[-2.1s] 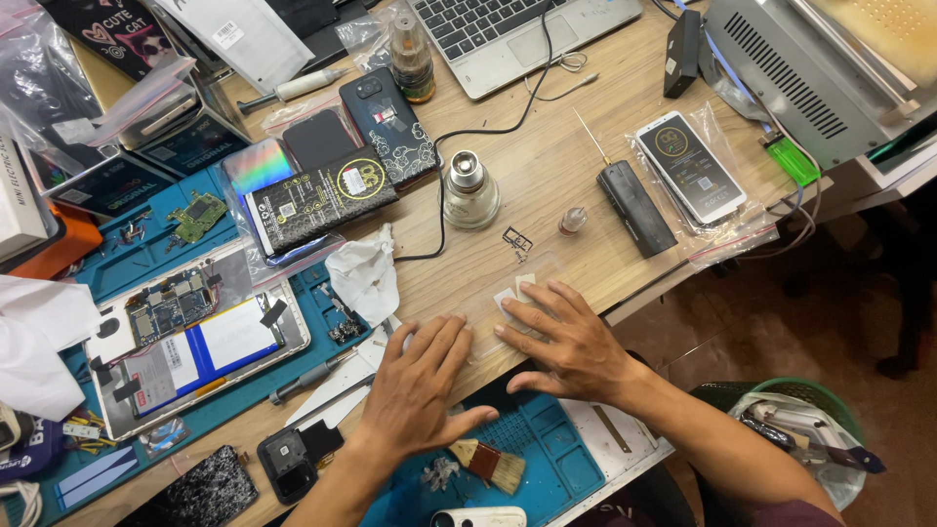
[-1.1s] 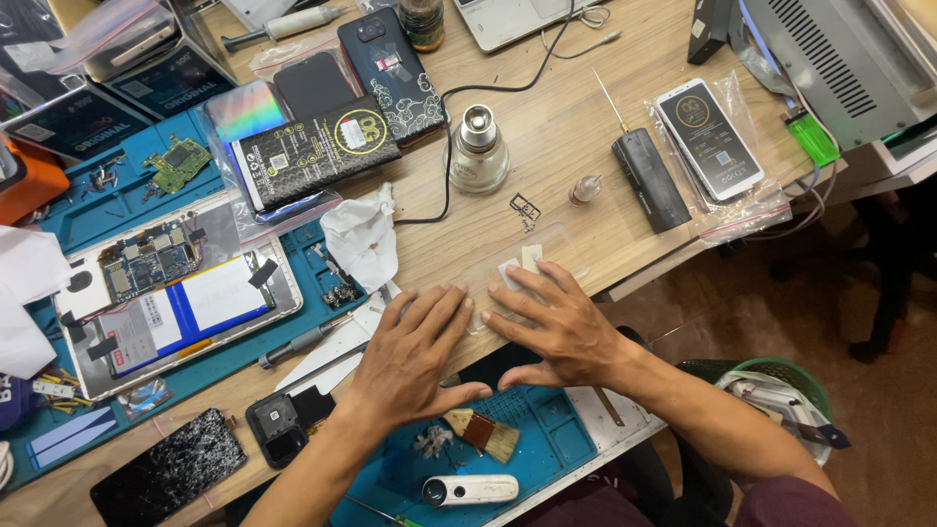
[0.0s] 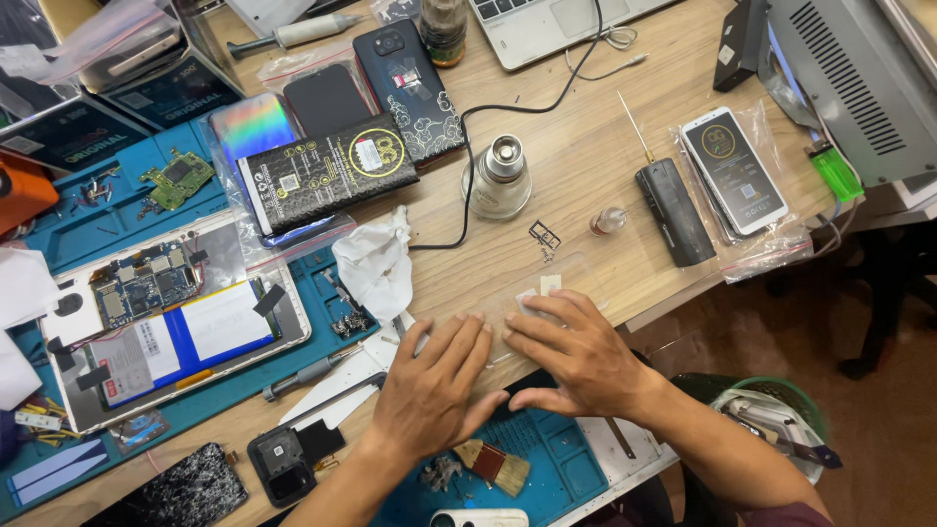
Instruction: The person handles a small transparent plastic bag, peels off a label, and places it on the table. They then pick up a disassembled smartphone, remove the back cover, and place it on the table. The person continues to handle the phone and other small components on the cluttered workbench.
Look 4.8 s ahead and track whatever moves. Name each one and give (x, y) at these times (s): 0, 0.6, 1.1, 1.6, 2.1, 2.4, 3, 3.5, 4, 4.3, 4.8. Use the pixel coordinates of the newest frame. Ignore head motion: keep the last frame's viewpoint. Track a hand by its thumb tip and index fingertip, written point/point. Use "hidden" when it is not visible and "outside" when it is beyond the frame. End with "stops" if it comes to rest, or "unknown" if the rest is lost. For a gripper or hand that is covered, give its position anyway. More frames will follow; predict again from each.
left hand: (509, 393)/(487, 331) (518, 406)/(488, 334) (520, 409)/(490, 339) (518, 418)/(490, 342) (515, 419)/(491, 342) (520, 418)/(490, 338) (521, 420)/(489, 337) (520, 422)/(489, 339) (515, 433)/(490, 349) (519, 438)/(492, 352) (523, 439)/(492, 351)
right hand: (506, 411)/(508, 338) (513, 361)/(511, 334) (510, 359)/(506, 337) (511, 359)/(503, 335) (513, 358)/(507, 333) (512, 359)/(507, 335) (514, 361)/(502, 339) (513, 361)/(501, 339) (510, 363)/(500, 340) (510, 362)/(502, 342) (508, 353)/(498, 337)

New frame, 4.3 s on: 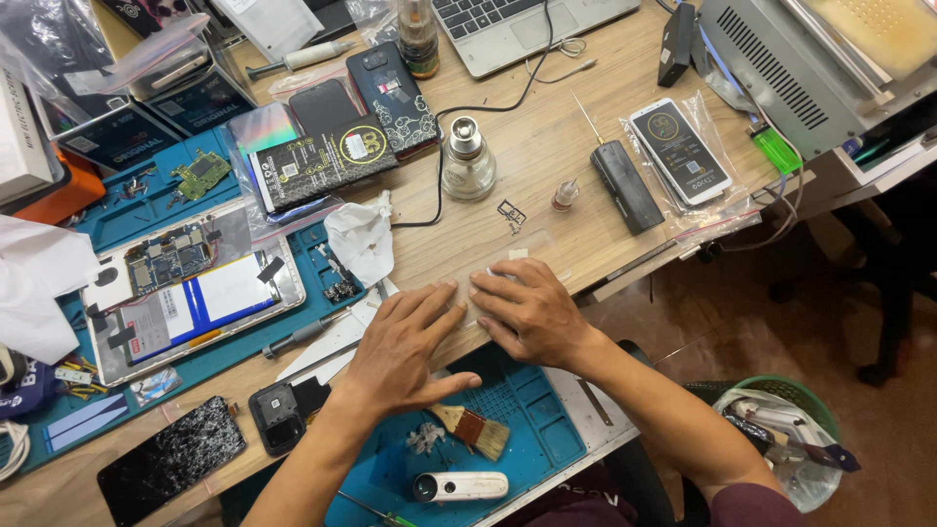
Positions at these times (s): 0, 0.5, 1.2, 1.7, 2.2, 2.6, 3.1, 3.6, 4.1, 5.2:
left hand: (486, 380)/(464, 309) (489, 380)/(464, 309) (484, 376)/(459, 301) (487, 379)/(457, 302) (489, 381)/(455, 306) (493, 379)/(452, 315) (496, 381)/(455, 311) (496, 381)/(459, 310) (497, 380)/(457, 315) (512, 383)/(461, 316)
right hand: (479, 316)/(472, 299) (477, 307)/(468, 295) (481, 288)/(459, 277) (485, 275)/(454, 264) (478, 279)/(453, 266) (480, 276)/(451, 265) (484, 274)/(459, 277) (474, 284)/(455, 275) stops

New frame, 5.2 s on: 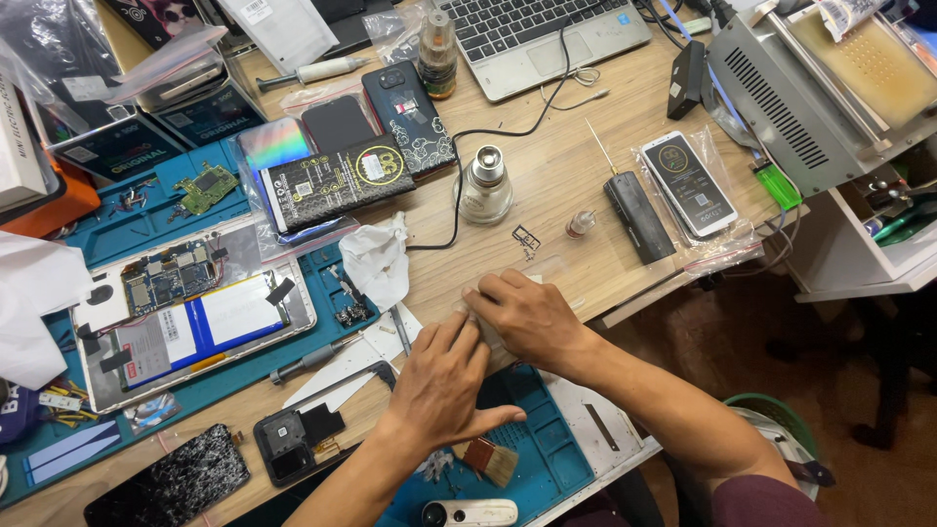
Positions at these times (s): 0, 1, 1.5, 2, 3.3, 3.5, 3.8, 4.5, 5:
right hand: (484, 309)/(471, 294) (487, 319)/(469, 304) (484, 322)/(473, 309) (500, 322)/(479, 312) (495, 314)/(480, 304) (491, 314)/(471, 298) (487, 309)/(473, 298) (484, 314)/(477, 305) (501, 324)/(485, 313)

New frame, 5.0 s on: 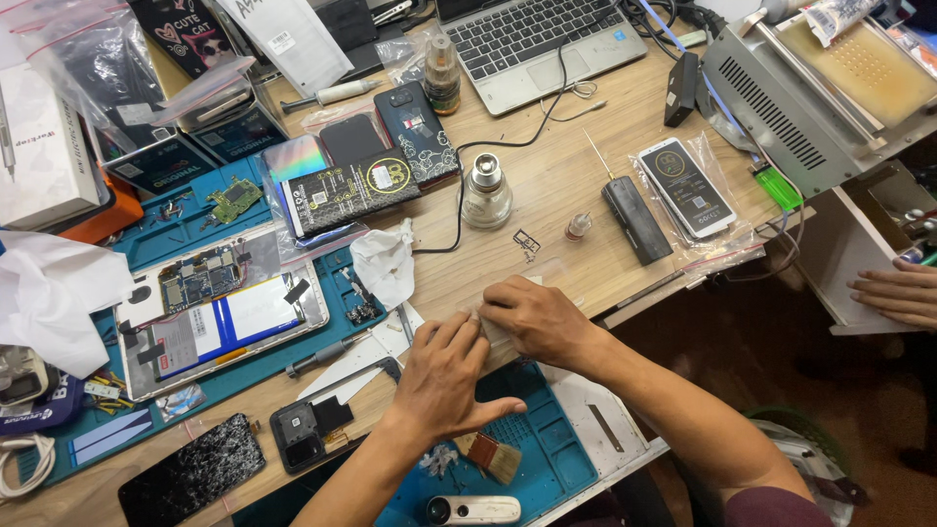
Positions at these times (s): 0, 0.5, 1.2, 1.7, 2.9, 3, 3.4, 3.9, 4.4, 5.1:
left hand: (528, 408)/(479, 344) (531, 406)/(480, 344) (530, 405)/(478, 347) (529, 403)/(480, 341) (534, 401)/(480, 346) (535, 405)/(482, 343) (534, 402)/(489, 323) (534, 398)/(483, 333) (536, 397)/(481, 344) (535, 396)/(480, 343)
right hand: (501, 323)/(485, 312) (497, 318)/(481, 310) (492, 316)/(484, 311) (485, 315)/(467, 297) (515, 314)/(500, 310) (516, 316)/(500, 310) (516, 316)/(500, 310) (485, 297)/(472, 294) (490, 294)/(473, 292) (498, 296)/(493, 298)

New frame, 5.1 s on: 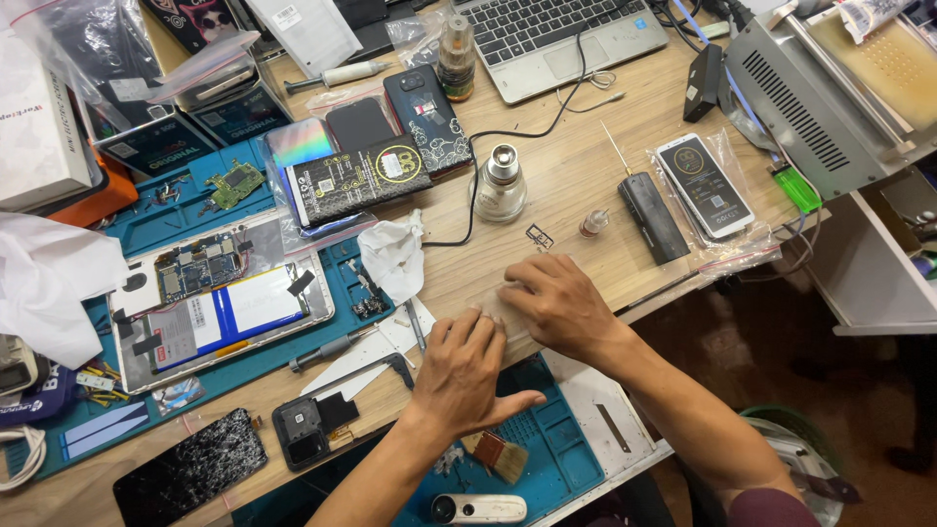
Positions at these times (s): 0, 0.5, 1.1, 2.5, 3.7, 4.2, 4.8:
black tape dispenser: hidden hidden hidden (895, 64) (895, 64) (895, 64) (908, 33)
right hand: (513, 294)/(508, 296) (546, 303)/(528, 292) (489, 305)/(471, 297) (503, 297)/(508, 301) outside outside outside

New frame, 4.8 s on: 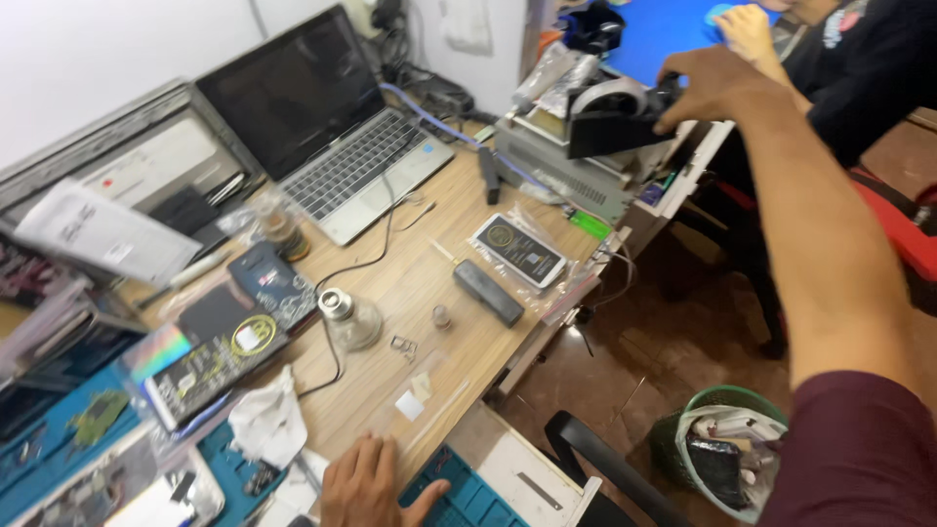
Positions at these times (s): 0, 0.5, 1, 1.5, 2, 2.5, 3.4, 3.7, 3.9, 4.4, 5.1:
black tape dispenser: (621, 120) (552, 160) (421, 266) (404, 271) (403, 274) stops
small piece of clear tape: hidden hidden hidden hidden hidden hidden hidden hidden (447, 275) (454, 272) (376, 418)
left hand: (448, 480)/(390, 446) (452, 493)/(393, 475) (454, 497)/(396, 471) (453, 498)/(395, 464) (453, 498)/(394, 461) (454, 498)/(396, 465) (455, 496)/(395, 462) (452, 500)/(392, 464) (451, 500)/(392, 469) (448, 500)/(395, 455) (447, 493)/(388, 452)
right hand: (661, 133)/(661, 83) (589, 195)/(602, 146) (428, 285)/(453, 245) (421, 299)/(446, 263) (419, 310)/(449, 275) (433, 274)/(438, 282) (450, 287)/(468, 288) (450, 294)/(452, 292) (459, 288)/(460, 289) (459, 280)/(463, 275) (381, 419)/(380, 417)

